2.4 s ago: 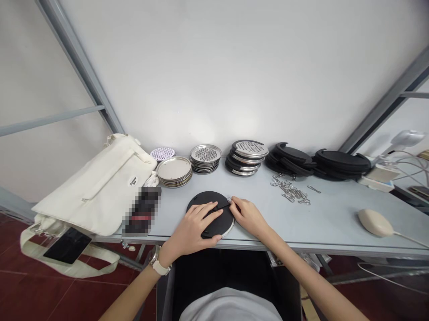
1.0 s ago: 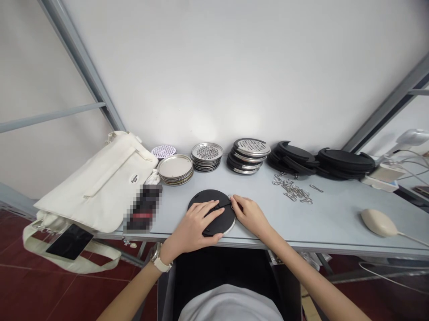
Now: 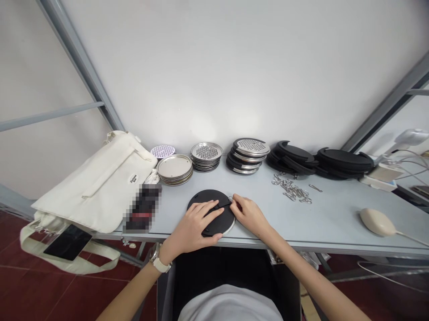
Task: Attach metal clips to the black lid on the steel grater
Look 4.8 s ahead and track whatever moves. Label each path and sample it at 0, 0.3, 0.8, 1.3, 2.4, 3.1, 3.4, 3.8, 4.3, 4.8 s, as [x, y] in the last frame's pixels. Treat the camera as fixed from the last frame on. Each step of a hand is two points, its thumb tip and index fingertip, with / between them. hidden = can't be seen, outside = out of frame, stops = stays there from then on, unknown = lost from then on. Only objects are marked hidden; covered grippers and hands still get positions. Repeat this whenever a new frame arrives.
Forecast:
right hand: [233, 203]/[236, 209] [233, 203]/[236, 210] [233, 204]/[236, 212] [233, 203]/[235, 211] [232, 199]/[233, 208] [233, 199]/[233, 205] [233, 198]/[231, 200] stops

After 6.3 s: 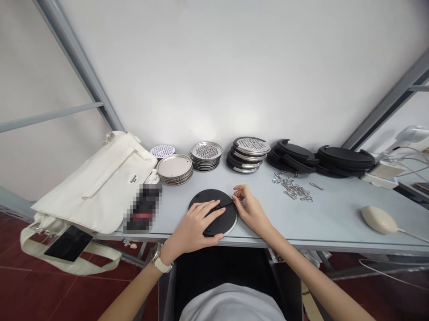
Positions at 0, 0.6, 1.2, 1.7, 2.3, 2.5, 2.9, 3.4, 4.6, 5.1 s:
right hand: [236, 197]/[234, 191] [232, 199]/[226, 198] [232, 197]/[229, 198] [231, 197]/[226, 196] [233, 198]/[226, 197] [234, 202]/[227, 198] [234, 202]/[227, 198] stops

